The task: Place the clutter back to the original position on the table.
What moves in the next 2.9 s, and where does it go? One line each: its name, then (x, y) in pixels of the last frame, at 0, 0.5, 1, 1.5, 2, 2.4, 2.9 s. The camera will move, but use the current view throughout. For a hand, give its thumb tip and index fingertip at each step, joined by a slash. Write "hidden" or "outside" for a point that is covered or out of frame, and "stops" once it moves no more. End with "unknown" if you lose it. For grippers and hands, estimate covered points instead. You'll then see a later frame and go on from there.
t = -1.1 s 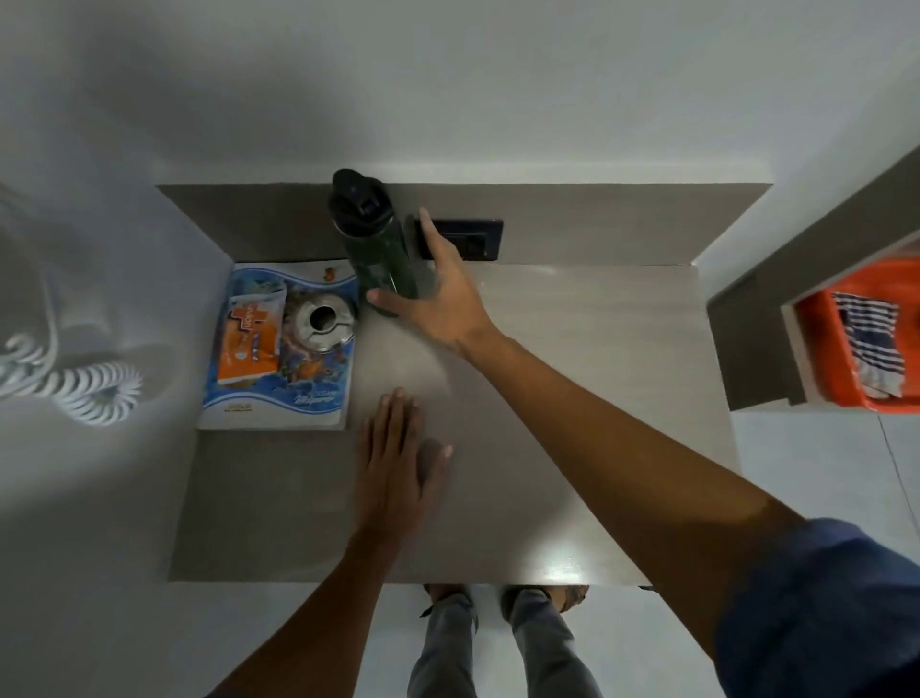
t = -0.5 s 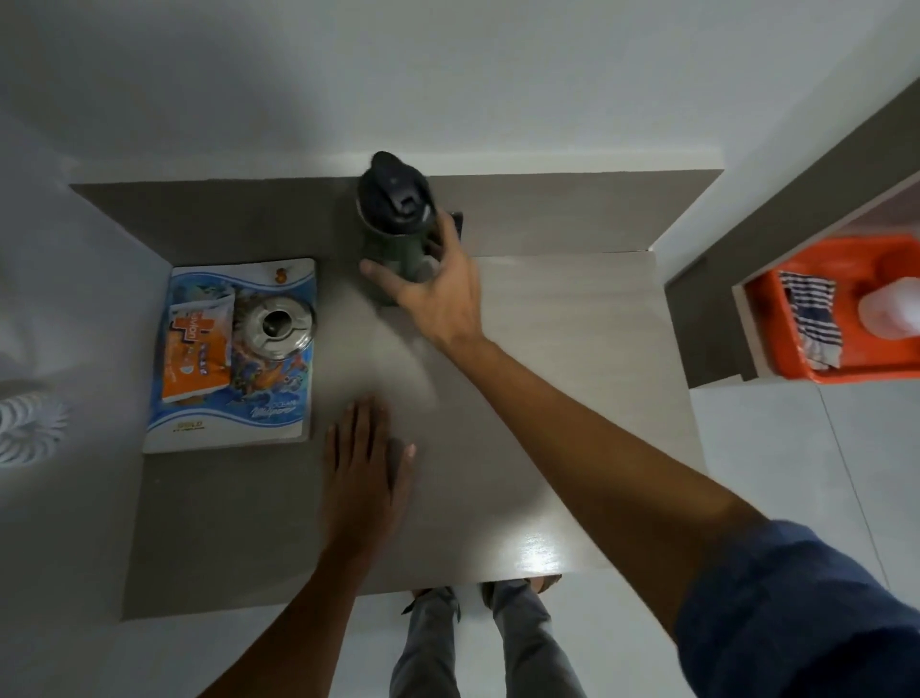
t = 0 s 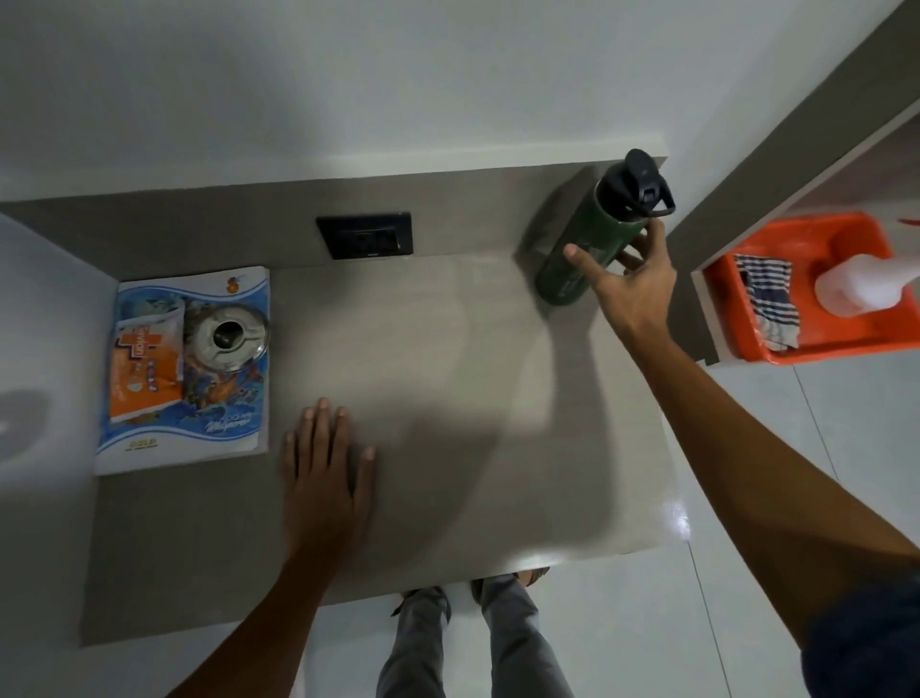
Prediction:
round steel ashtray: (229, 338) (229, 338) (229, 338) (217, 338) (371, 302) (430, 288) (433, 284)
orange and white packet: (147, 363) (147, 363) (147, 363) (144, 354) (252, 329) (328, 301) (336, 300)
left hand: (366, 452)/(336, 411) (363, 448)/(335, 410) (191, 366)/(155, 351) (168, 365)/(124, 337) (271, 341)/(241, 325) (345, 309)/(302, 283) (355, 290)/(309, 274)
right hand: (564, 249)/(622, 216) (570, 263)/(637, 226) (300, 390)/(319, 307) (198, 375)/(203, 300) (341, 335)/(375, 273) (402, 319)/(438, 258) (409, 302)/(444, 241)

